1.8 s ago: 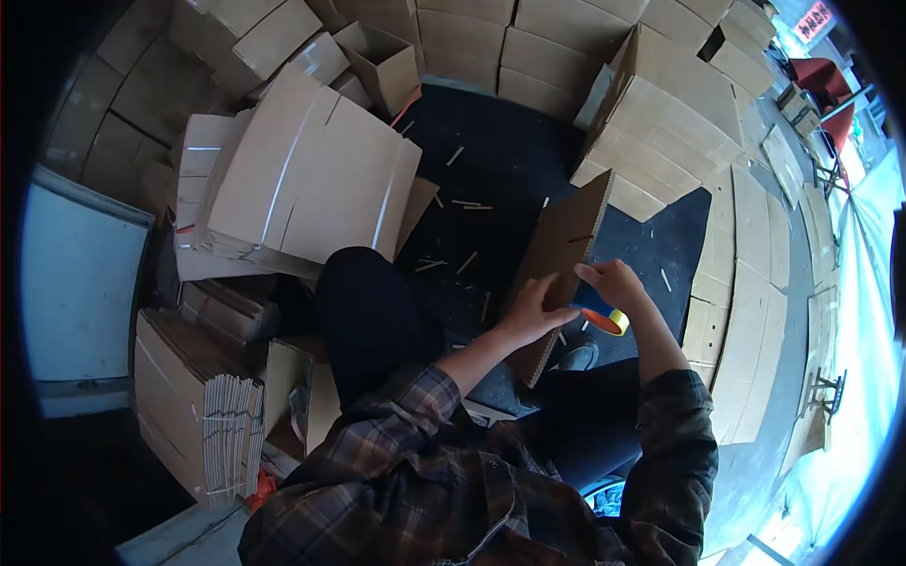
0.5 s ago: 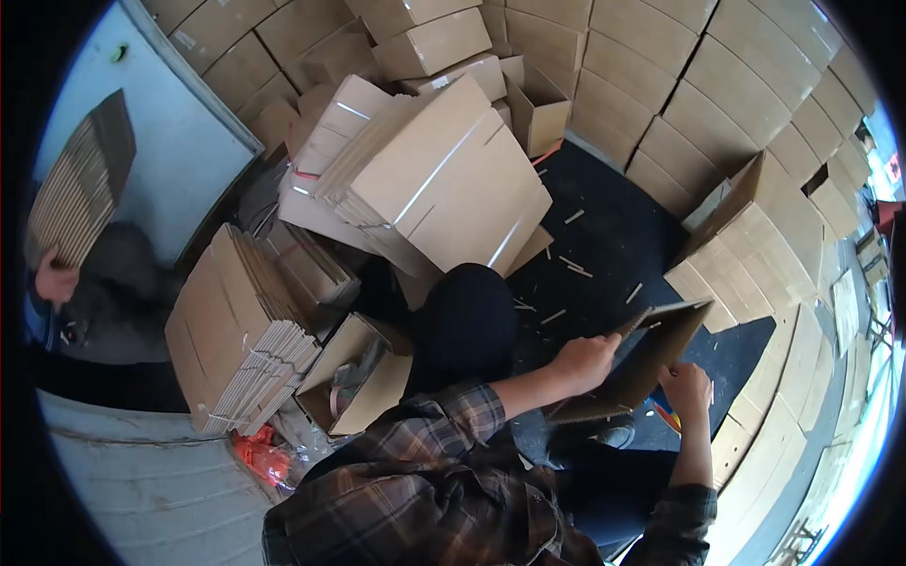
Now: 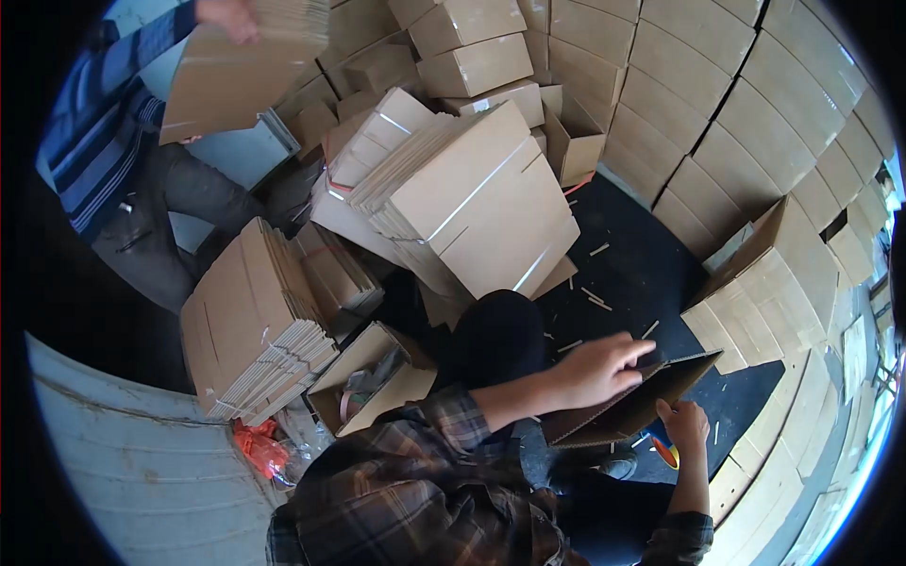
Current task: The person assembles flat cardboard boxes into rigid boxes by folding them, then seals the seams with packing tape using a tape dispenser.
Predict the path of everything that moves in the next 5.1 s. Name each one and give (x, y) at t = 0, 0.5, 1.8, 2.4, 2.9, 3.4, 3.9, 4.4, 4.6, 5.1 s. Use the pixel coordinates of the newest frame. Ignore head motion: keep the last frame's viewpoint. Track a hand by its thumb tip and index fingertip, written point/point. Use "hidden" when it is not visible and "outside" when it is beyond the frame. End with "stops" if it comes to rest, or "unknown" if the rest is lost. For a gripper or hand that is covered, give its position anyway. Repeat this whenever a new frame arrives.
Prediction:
brown cardboard box: (633, 402) (630, 399) (625, 397) (629, 401) (637, 390) (634, 386) stops
blue and orange tape dispenser: (661, 441) (663, 442) (663, 438) (663, 443) (657, 443) (638, 457) (637, 458) (640, 460) stops
left hand: (636, 378)/(649, 344) (465, 260)/(464, 244) (463, 259)/(451, 243) (613, 341)/(623, 309) (610, 372)/(602, 366) (626, 353)/(616, 341) (615, 432)/(602, 428) (640, 398)/(665, 364) (675, 373)/(699, 340) (688, 401)/(677, 389)
right hand: (662, 404)/(670, 413) (662, 400)/(670, 412) (660, 400)/(669, 412) (660, 402)/(667, 415) (659, 414)/(664, 427) (640, 425)/(645, 439) stops

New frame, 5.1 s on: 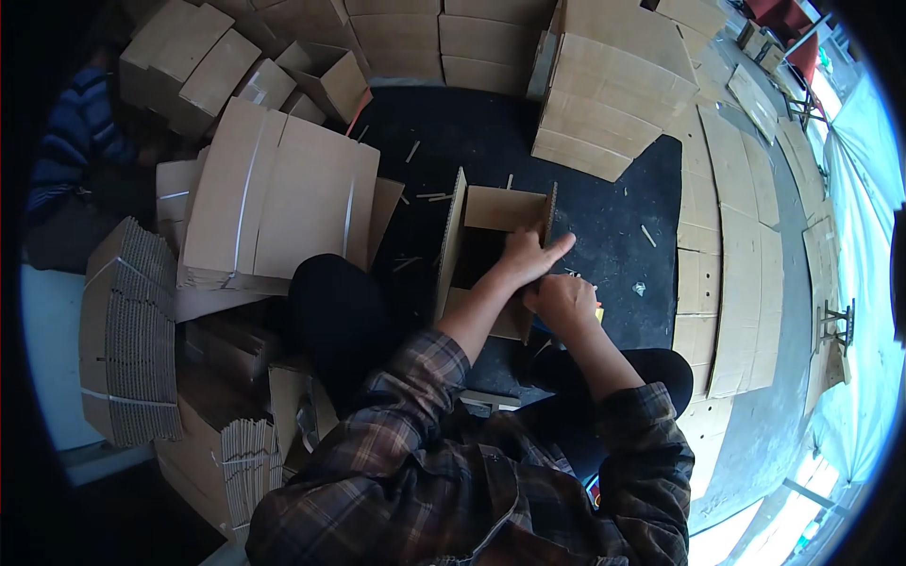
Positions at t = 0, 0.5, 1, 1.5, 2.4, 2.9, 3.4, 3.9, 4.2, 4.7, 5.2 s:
brown cardboard box: (494, 258) (494, 256) (497, 259) (502, 256) (490, 255) (476, 267) (496, 262) (495, 269) (490, 271) (484, 268) (471, 251)
blue and orange tape dispenser: (566, 320) (560, 282) (552, 284) (552, 281) (557, 270) (511, 194) (511, 183) (489, 210) (505, 230) (490, 212) (511, 224)
left hand: (569, 236)/(554, 229) (517, 235)/(518, 240) (470, 248)/(455, 214) (506, 262)/(492, 230) (521, 291)/(488, 232) (507, 307)/(496, 247) (528, 320)/(522, 265) (537, 326)/(535, 274) (539, 323)/(538, 275) (508, 306)/(498, 248) (491, 294)/(481, 238)
right hand: (531, 292)/(546, 298) (534, 252)/(557, 262) (524, 255)/(543, 252) (525, 255)/(542, 252) (546, 252)/(559, 247) (543, 186)/(531, 183) (506, 158)/(514, 148) (457, 202)/(477, 187) (476, 220)/(485, 205) (461, 204)/(482, 191) (520, 249)/(518, 203)

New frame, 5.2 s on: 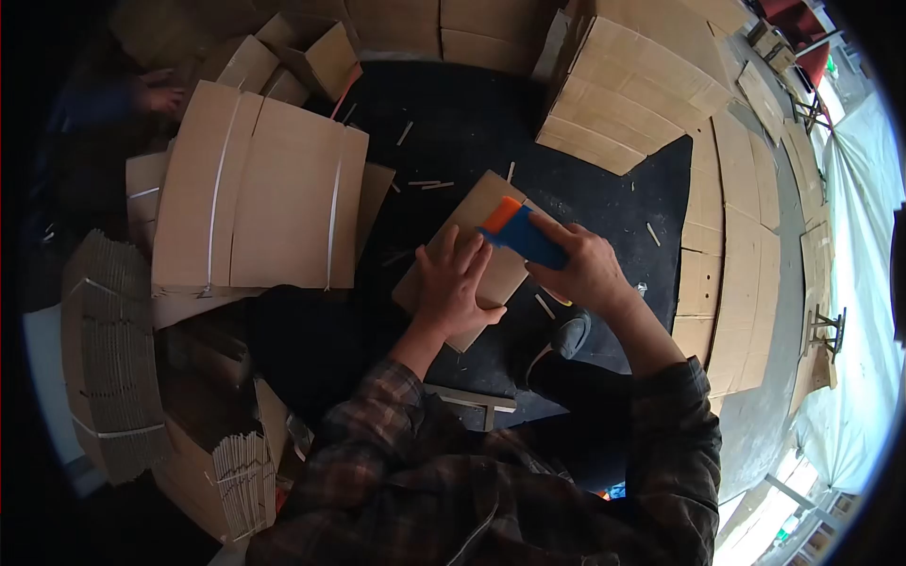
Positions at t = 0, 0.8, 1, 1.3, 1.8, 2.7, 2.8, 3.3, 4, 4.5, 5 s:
brown cardboard box: (474, 260) (476, 254) (476, 257) (478, 257) (476, 255) (486, 256) stops
blue and orange tape dispenser: (527, 239) (533, 243) (546, 250) (611, 308) (559, 275) (573, 299) (562, 314) (540, 312) (491, 307) (482, 292) (484, 295)
left hand: (496, 308)/(487, 247) (499, 302)/(489, 239) (497, 301)/(487, 240) (498, 300)/(487, 244) (495, 299)/(484, 248) (481, 259)/(485, 249) (480, 259)/(506, 274) (483, 279)/(499, 292) (399, 237)/(404, 242) (430, 256)/(434, 253) (433, 272)/(421, 262)
right hand: (536, 269)/(535, 215) (545, 274)/(553, 224) (555, 289)/(561, 233) (620, 342)/(625, 293) (565, 303)/(566, 263) (587, 338)/(591, 283) (578, 356)/(584, 299) (556, 353)/(553, 296) (512, 348)/(497, 291) (497, 327)/(488, 279) (500, 329)/(490, 281)

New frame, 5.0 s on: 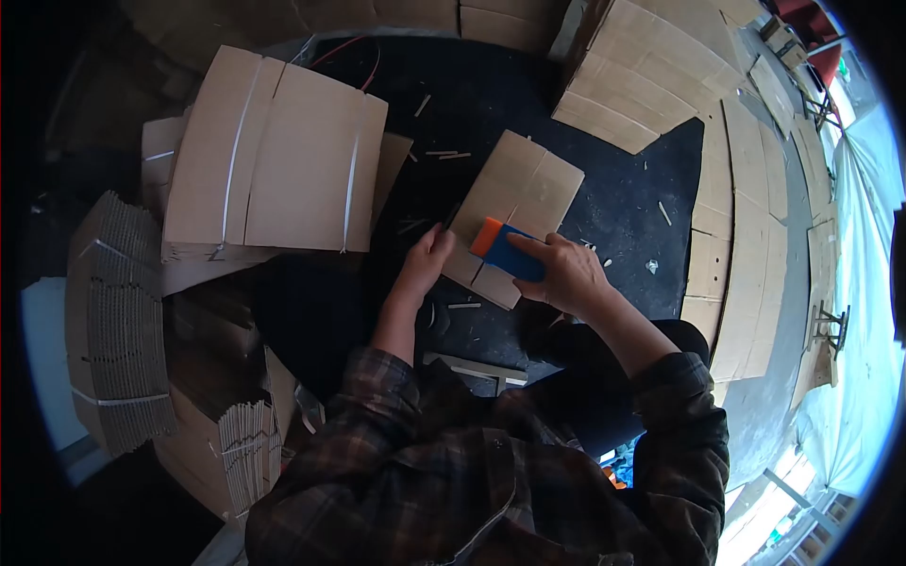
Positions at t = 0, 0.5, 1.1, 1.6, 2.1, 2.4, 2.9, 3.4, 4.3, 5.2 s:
brown cardboard box: (511, 218) (515, 219) (517, 222) (513, 219) (513, 218) (509, 219) (523, 221) (533, 231) stops
blue and orange tape dispenser: (508, 250) (514, 253) (602, 311) (561, 282) (597, 250) (614, 234) (625, 258) (661, 242) (569, 255) (541, 227)
left hand: (455, 231)/(441, 224) (484, 276)/(460, 218) (485, 276)/(465, 226) (480, 276)/(457, 225) (487, 277)/(467, 235) (468, 269)/(424, 250) (448, 218)/(450, 223) (470, 196)/(461, 188) (508, 225)/(522, 230) (415, 181)/(416, 181)
right hand: (523, 285)/(514, 237) (530, 287)/(518, 237) (613, 346)/(608, 301) (567, 306)/(558, 268) (509, 286)/(517, 283) (593, 226)/(597, 191) (625, 277)/(610, 235) (655, 269)/(671, 233) (580, 252)/(591, 247) (533, 220)/(560, 221)

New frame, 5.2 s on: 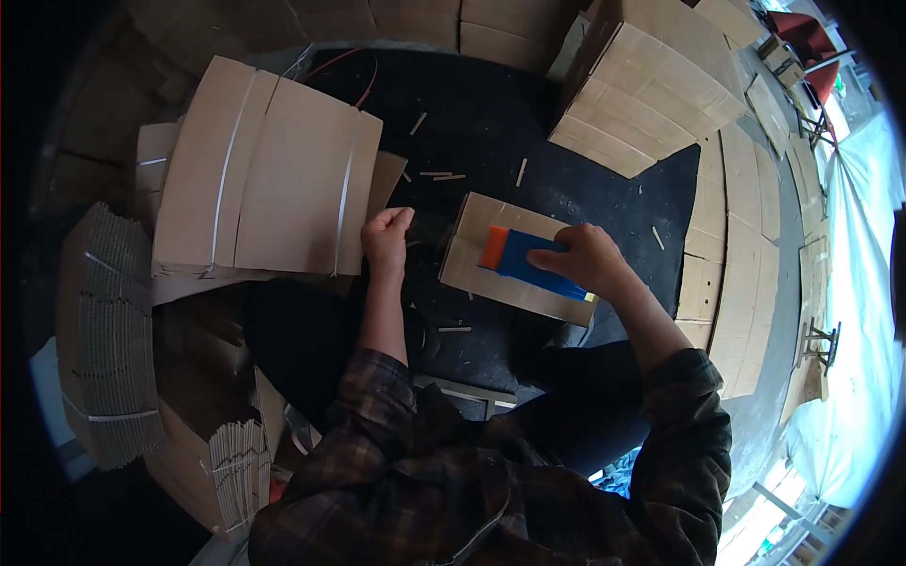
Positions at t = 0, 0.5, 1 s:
left hand: (409, 208)/(410, 207) (447, 228)/(447, 225) (434, 231)/(456, 224)

